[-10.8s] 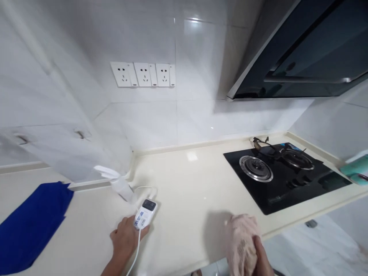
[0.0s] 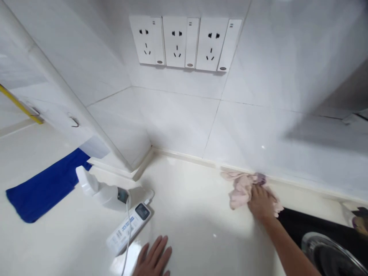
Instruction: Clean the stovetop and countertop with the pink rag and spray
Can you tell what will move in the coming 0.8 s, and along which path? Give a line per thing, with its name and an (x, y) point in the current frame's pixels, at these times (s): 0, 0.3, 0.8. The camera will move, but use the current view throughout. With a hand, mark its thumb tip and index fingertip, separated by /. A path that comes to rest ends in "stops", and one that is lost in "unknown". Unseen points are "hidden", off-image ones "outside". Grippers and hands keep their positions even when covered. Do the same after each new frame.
pink rag: (248, 190) (227, 189) (194, 234)
left hand: (164, 266)/(172, 249) (163, 268)/(172, 250) (160, 274)/(169, 254)
right hand: (250, 196)/(248, 185) (216, 192)/(220, 182) (196, 258)/(196, 235)

